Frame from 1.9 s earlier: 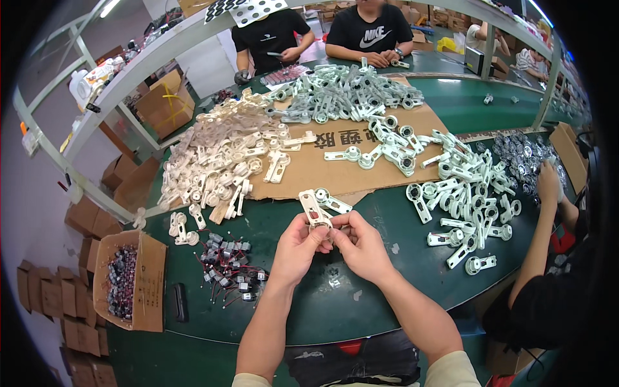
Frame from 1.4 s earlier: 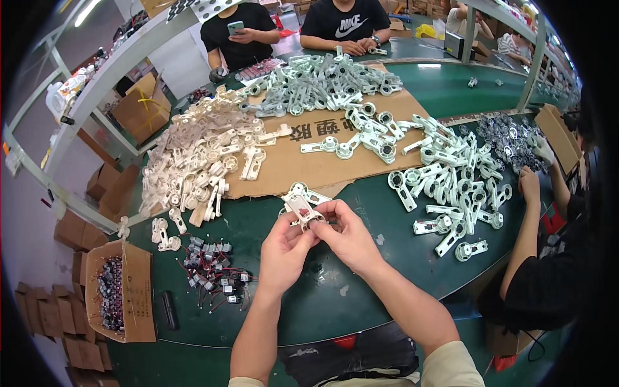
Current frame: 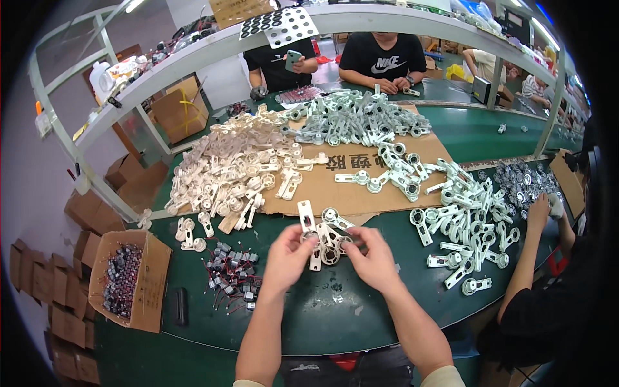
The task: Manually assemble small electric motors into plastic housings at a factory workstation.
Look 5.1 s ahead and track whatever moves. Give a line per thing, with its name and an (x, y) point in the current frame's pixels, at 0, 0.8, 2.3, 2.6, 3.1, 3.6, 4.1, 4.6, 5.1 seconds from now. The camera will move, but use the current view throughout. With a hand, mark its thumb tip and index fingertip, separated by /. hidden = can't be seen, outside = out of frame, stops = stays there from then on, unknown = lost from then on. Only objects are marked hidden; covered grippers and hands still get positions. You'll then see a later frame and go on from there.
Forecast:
cream plastic housing: (308, 223) (284, 216) (279, 218) stops
cream plastic housing: (318, 250) (272, 250) (270, 246) stops
cream plastic housing: (331, 249) (302, 230) (287, 247) stops
mint green plastic housing: (338, 220) (338, 220) hidden hidden (336, 210) (332, 228) (331, 231) (332, 231) (329, 236)
mint green plastic housing: (379, 181) (375, 168) (371, 232) stops
mint green plastic housing: (352, 178) (355, 177) (345, 233) stops
small motor with wires: hidden hidden hidden (251, 294) (318, 255) (357, 253) (368, 257) (368, 258) (361, 259)
left hand: (316, 240)/(312, 228) (314, 246)/(307, 224) (384, 269)/(380, 250) (383, 265)/(377, 247) (330, 231)/(333, 221) (328, 243)/(333, 229) (337, 249)/(333, 229) (340, 252)/(335, 232) (330, 247)/(332, 237)
right hand: (343, 248)/(346, 235) (360, 181)/(360, 167) (260, 301)/(256, 298) (254, 297)/(253, 287) (309, 232)/(303, 243) (356, 243)/(357, 240) (350, 245)/(356, 245) (349, 248)/(354, 246) (346, 250)/(349, 247)

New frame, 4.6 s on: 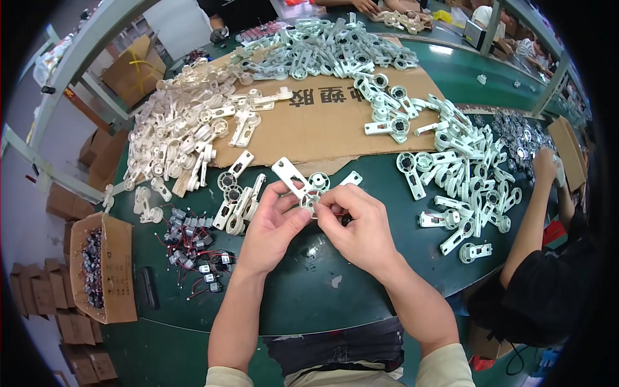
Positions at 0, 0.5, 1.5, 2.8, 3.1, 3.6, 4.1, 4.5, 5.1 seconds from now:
mint green plastic housing: (297, 184) (294, 191) (275, 186) (295, 186) (296, 189) (301, 183) (314, 187) (314, 185) (309, 182)
small motor with wires: (344, 219) (336, 221) (327, 211) (305, 203) (304, 206) (311, 199) (324, 203) stops
left hand: (307, 212)/(300, 185) (295, 206)/(297, 192) (279, 194)/(275, 185) (304, 204)/(305, 189) (307, 212)/(309, 193) (311, 209)/(310, 189) (319, 215)/(316, 193) stops
right hand: (319, 206)/(325, 204) (315, 208)/(318, 204) (314, 216)/(316, 200) (316, 214)/(315, 201) (319, 208)/(317, 195) (324, 199)/(321, 188) stops

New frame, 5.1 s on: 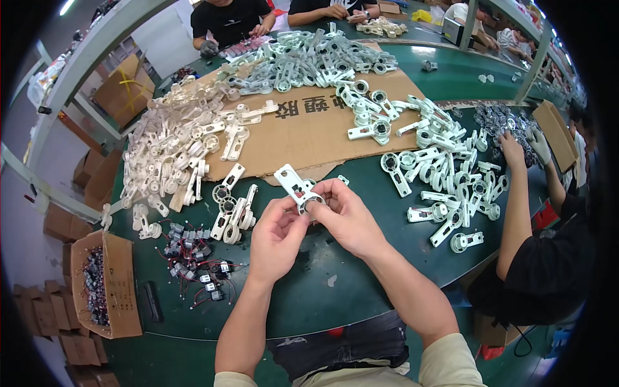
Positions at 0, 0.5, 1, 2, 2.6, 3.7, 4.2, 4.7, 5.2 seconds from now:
mint green plastic housing: (298, 189) (300, 198) (352, 153) (364, 177) stops
mint green plastic housing: (341, 182) (341, 182) (341, 182) (175, 188) (253, 188) (284, 192) (287, 197) (254, 190) (289, 192)
small motor with wires: (311, 203) (306, 213) (364, 167) (377, 174) stops
small motor with wires: hidden hidden hidden hidden (325, 220) (330, 209) (316, 211) (304, 212) (306, 216)
left hand: (305, 218)/(305, 199) (308, 219)/(301, 211) (269, 200)/(269, 192) (224, 190)/(202, 173) (263, 195)/(272, 183) (294, 213)/(290, 190) (295, 219)/(292, 198) (261, 196)/(257, 182) (292, 209)/(294, 192)
right hand: (309, 205)/(309, 195) (307, 215)/(307, 201) (364, 161)/(365, 158) (257, 262)/(253, 251) (310, 197)/(305, 195) (305, 201)/(306, 200) (302, 205)/(305, 203) (294, 220)/(294, 204) (300, 225)/(305, 206)

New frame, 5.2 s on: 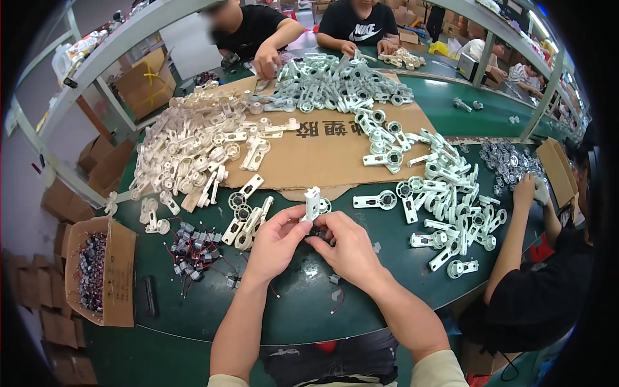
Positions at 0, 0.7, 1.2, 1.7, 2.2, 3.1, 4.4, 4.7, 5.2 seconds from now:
mint green plastic housing: (311, 206) (310, 205) (302, 205) (299, 206) (308, 207) (311, 208) (378, 184) stops
mint green plastic housing: (323, 206) (323, 206) (323, 206) (323, 206) hidden hidden (306, 216) (320, 223) (303, 202)
small motor with wires: (318, 231) (318, 226) (311, 222) (308, 221) (322, 218) (322, 223) (390, 189) stops
left hand: (306, 224)/(309, 208) (309, 221)/(311, 213) (314, 225)/(308, 213) (313, 227)/(310, 210) (314, 225)/(314, 210) (316, 229)/(311, 216) (323, 228)/(303, 226) (306, 225)/(301, 213) (306, 218)/(304, 205)
right hand: (312, 239)/(319, 222) (319, 229)/(325, 219) (322, 227)/(325, 214) (321, 223)/(320, 213) (325, 216)/(324, 206) (320, 226)/(320, 211) (334, 209)/(335, 209) (332, 215)/(333, 216) (327, 216)/(326, 213)

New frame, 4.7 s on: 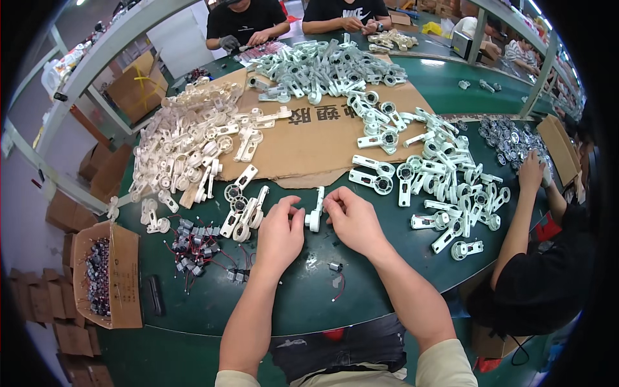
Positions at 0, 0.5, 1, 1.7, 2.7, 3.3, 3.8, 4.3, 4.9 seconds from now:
mint green plastic housing: (315, 210) (296, 189) (304, 190) (305, 199) (298, 194) (298, 192) (304, 192) stops
small motor with wires: hidden hidden (338, 214) (336, 218) (333, 220) (328, 218) (320, 215) (321, 213) (319, 206)
left hand: (302, 213)/(296, 201) (299, 205)/(297, 192) (306, 215)/(304, 195) (312, 221)/(311, 203) (304, 208)/(302, 195) (304, 207)/(303, 195) (308, 212)/(304, 198) (310, 213)/(307, 201) (311, 213)/(311, 204)
right hand: (327, 200)/(328, 202) (321, 202)/(320, 199) (318, 207)/(322, 205) (321, 212)/(323, 208) (318, 220)/(320, 209) (319, 223)/(317, 209) (321, 218)/(321, 204) (320, 219)/(321, 205) (320, 214)/(319, 199)

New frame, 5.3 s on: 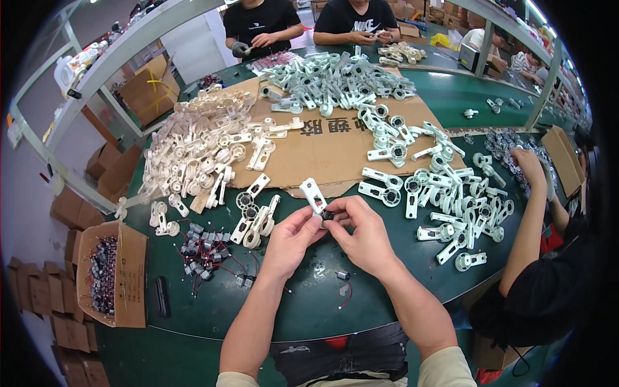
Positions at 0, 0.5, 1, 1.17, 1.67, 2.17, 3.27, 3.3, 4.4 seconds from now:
mint green plastic housing: (316, 200) (306, 205) (313, 202) (317, 205) (324, 205) (316, 205) (400, 222) stops
small motor with wires: (327, 215) (315, 218) (325, 216) (328, 215) (333, 217) (325, 219) (411, 217) stops
left hand: (320, 219)/(320, 209) (317, 220)/(319, 207) (319, 222)/(321, 207) (323, 225)/(324, 207) (329, 226)/(326, 214) (327, 226)/(321, 213) (275, 235)/(244, 207) (278, 236)/(248, 208) (261, 144)/(224, 135)
right hand: (331, 223)/(330, 207) (329, 223)/(327, 208) (330, 215)/(329, 205) (329, 215)/(329, 206) (330, 215)/(331, 208) (326, 224)/(325, 208) (346, 288)/(332, 277) (345, 287)/(332, 276) (334, 212)/(338, 216)

